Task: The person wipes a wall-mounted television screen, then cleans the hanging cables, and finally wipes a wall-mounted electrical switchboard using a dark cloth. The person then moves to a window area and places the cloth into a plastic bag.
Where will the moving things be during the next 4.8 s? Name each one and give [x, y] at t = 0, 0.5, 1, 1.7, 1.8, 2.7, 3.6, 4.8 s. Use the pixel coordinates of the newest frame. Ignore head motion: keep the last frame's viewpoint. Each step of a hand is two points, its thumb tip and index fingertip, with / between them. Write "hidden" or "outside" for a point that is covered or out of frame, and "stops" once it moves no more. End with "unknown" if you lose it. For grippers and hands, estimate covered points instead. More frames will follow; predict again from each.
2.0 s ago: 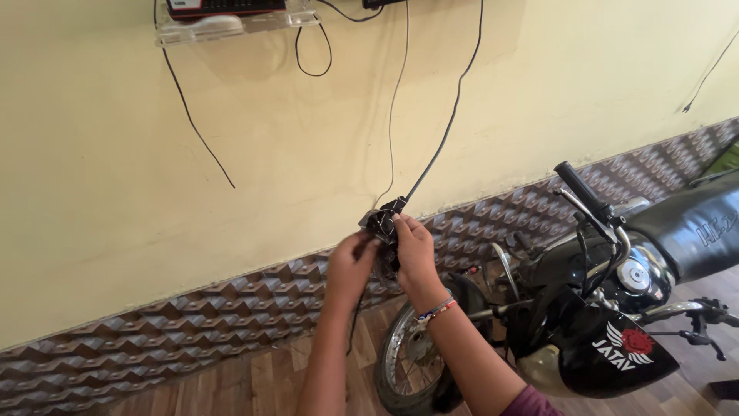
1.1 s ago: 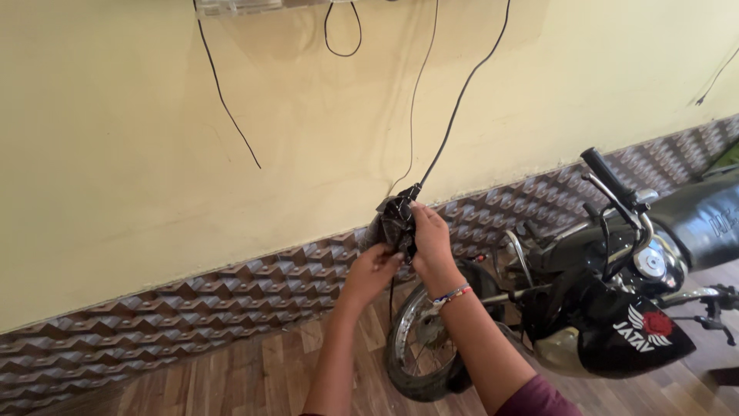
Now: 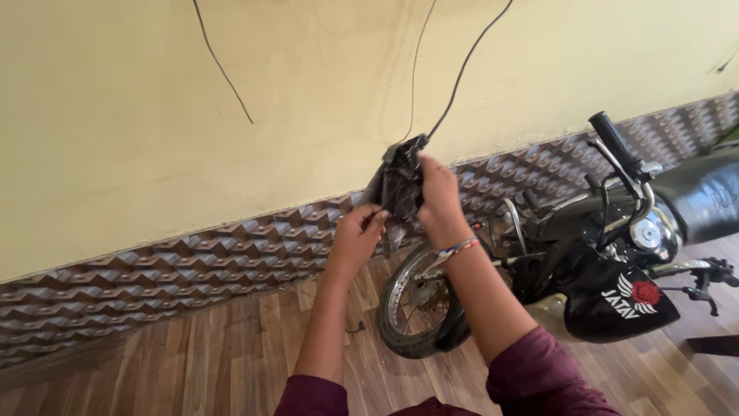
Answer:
dark checked cloth: [400, 181] [412, 179] [381, 224] [383, 202] [378, 209] [396, 233] [370, 247] [392, 245]
black power cable with plug: [435, 128] [448, 137] [438, 148] [439, 134] [439, 134] [463, 144] [443, 154] [456, 172]
left hand: [385, 214]/[387, 215] [379, 232]/[379, 231] [372, 238]/[372, 236] [354, 246]/[359, 248] [357, 244]/[359, 243] [381, 254]/[379, 253] [361, 261]/[361, 259] [373, 263]/[373, 257]
right hand: [421, 154]/[411, 154] [430, 163]/[419, 164] [391, 212]/[384, 212] [404, 183]/[395, 181] [397, 191]/[388, 191] [411, 205]/[405, 208] [379, 231]/[375, 234] [405, 222]/[399, 224]

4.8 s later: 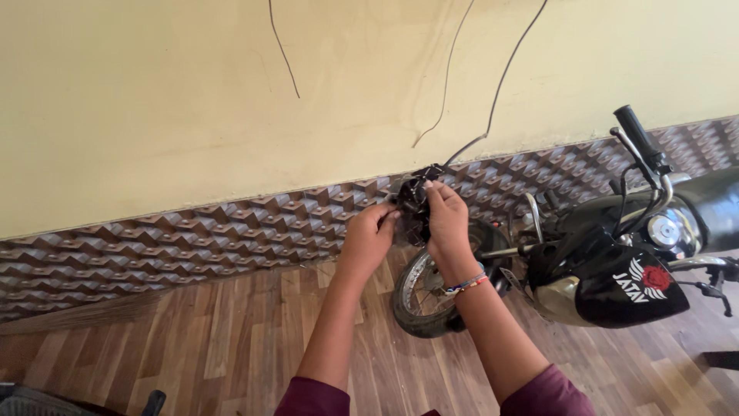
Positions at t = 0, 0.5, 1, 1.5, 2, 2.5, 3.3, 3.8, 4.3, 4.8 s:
dark checked cloth: [415, 203] [418, 199] [433, 184] [386, 216] [412, 205] [390, 244] [431, 263] [434, 275] [444, 263] [422, 271]
black power cable with plug: [478, 139] [493, 140] [507, 144] [465, 153] [477, 160] [461, 159] [513, 196] [536, 201] [504, 205] [496, 202]
left hand: [397, 213]/[398, 210] [401, 214]/[399, 212] [376, 226]/[380, 223] [370, 226]/[371, 225] [359, 248]/[369, 252] [372, 274]/[379, 276] [401, 292]/[406, 282] [423, 287]/[424, 282] [412, 302]/[413, 300] [406, 293]/[407, 290]
right hand: [428, 183]/[422, 185] [435, 180]/[431, 183] [453, 166]/[445, 171] [398, 199]/[391, 202] [433, 185]/[430, 183] [409, 220]/[405, 218] [448, 241]/[444, 241] [441, 262]/[436, 258] [463, 235]/[457, 235] [434, 255]/[427, 254]

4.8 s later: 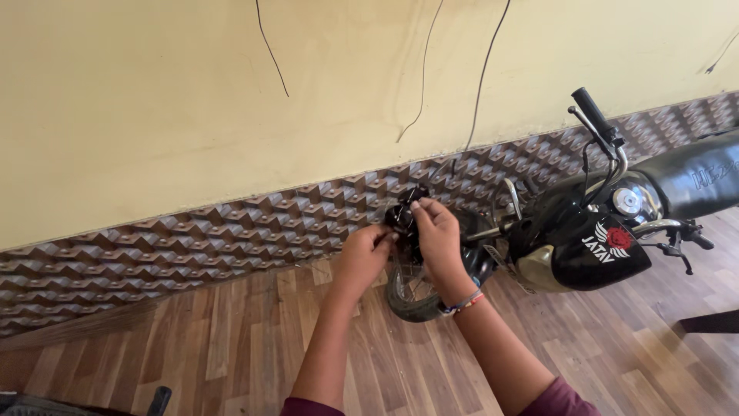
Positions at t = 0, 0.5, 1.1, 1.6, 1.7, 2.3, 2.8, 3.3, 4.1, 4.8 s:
dark checked cloth: [405, 220] [408, 214] [383, 236] [389, 251] [393, 248] [415, 259] [412, 243] [444, 215] [402, 216] [375, 223]
black power cable with plug: [461, 156] [452, 157] [438, 166] [443, 176] [445, 171] [459, 171] [474, 164] [469, 156] [448, 157] [440, 154]
left hand: [393, 236]/[393, 236] [383, 242]/[382, 237] [373, 239]/[370, 241] [380, 232]/[380, 234] [383, 231]/[379, 231] [400, 229]/[401, 229] [405, 224]/[406, 221] [419, 226]/[419, 227] [374, 212]/[375, 214] [356, 198]/[365, 214]
right hand: [414, 205]/[409, 205] [422, 197]/[415, 195] [395, 222]/[388, 221] [395, 237]/[387, 235] [394, 242]/[388, 239] [423, 249]/[420, 243] [420, 235]/[420, 235] [461, 195]/[461, 191] [425, 194]/[424, 191] [387, 207]/[387, 206]

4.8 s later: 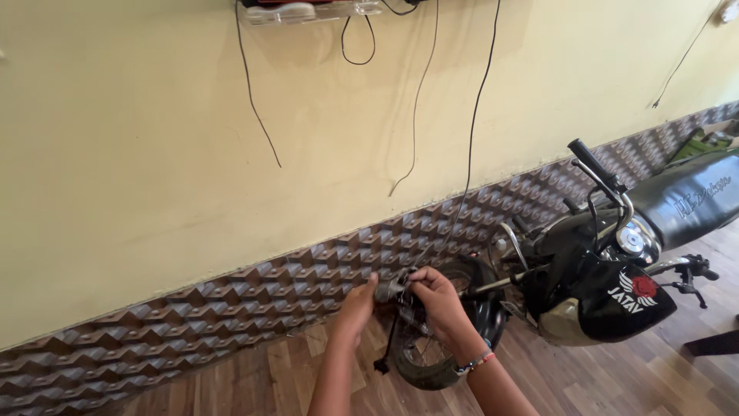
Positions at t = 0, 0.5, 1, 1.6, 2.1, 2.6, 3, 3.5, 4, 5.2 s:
dark checked cloth: [401, 303] [420, 304] [443, 275] [458, 199] [475, 194] [460, 183] [444, 205] [461, 222] [436, 222] [274, 228]
black power cable with plug: [458, 215] [512, 106] [530, 45] [524, 51] [516, 89] [507, 99] [499, 112] stops
left hand: [374, 274]/[383, 288] [429, 218]/[430, 241] [434, 158]/[435, 167] [429, 191]/[429, 196] [396, 222]/[391, 222] [402, 226]/[396, 222] [414, 223]/[406, 218] [386, 226]/[386, 230] [379, 238]/[377, 240] [260, 225]/[253, 217]
right hand: [411, 283]/[412, 281] [420, 295]/[420, 292] [445, 268]/[444, 264] [465, 178]/[451, 176] [488, 167]/[483, 167] [459, 161]/[453, 166] [440, 181]/[436, 190] [459, 210]/[453, 214] [437, 227]/[431, 223] [291, 207]/[278, 214]

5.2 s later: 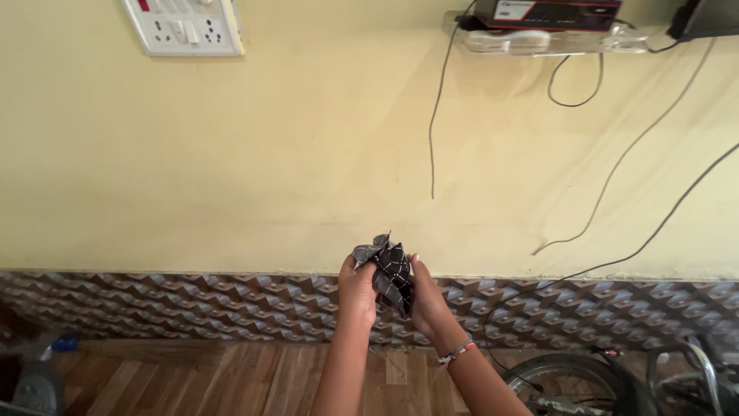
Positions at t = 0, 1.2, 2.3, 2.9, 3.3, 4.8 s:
dark checked cloth: [388, 272] [306, 196] [254, 110] [242, 4] [237, 13] [256, 37]
left hand: [374, 262]/[370, 250] [294, 188]/[295, 185] [236, 114]/[239, 108] [178, 47]/[124, 6] [184, 41]/outside [183, 34]/[151, 4]
right hand: [414, 257]/[397, 256] [316, 188]/[320, 177] [260, 117]/[259, 97] [251, 20]/outside [242, 27]/[235, 6] [261, 52]/[257, 28]

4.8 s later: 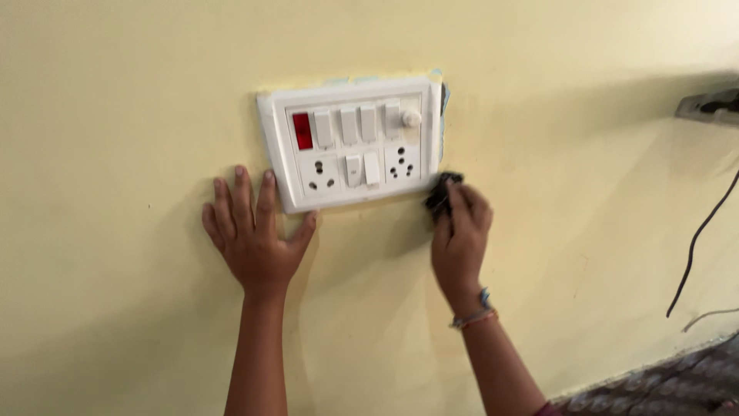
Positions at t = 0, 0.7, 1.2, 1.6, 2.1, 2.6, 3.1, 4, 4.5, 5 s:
dark checked cloth: [442, 194] [322, 215] [416, 197] [326, 220] [318, 196] [292, 179] [300, 213] [261, 135] [312, 224] [436, 202]
left hand: [312, 207]/[267, 175] [305, 209]/[272, 179] [305, 210]/[266, 180] [305, 214]/[268, 184] [299, 216]/[263, 185] [286, 215]/[262, 187] [281, 215]/[259, 184] [280, 212]/[250, 184] [283, 217]/[249, 189] [286, 218]/[262, 190]
right hand: [449, 212]/[449, 183] [327, 247]/[314, 209] [427, 220]/[422, 185] [338, 244]/[325, 210] [323, 220]/[311, 187] [303, 202]/[298, 164] [307, 243]/[293, 208] [270, 174]/[253, 130] [314, 249]/[306, 218] [436, 208]/[442, 189]

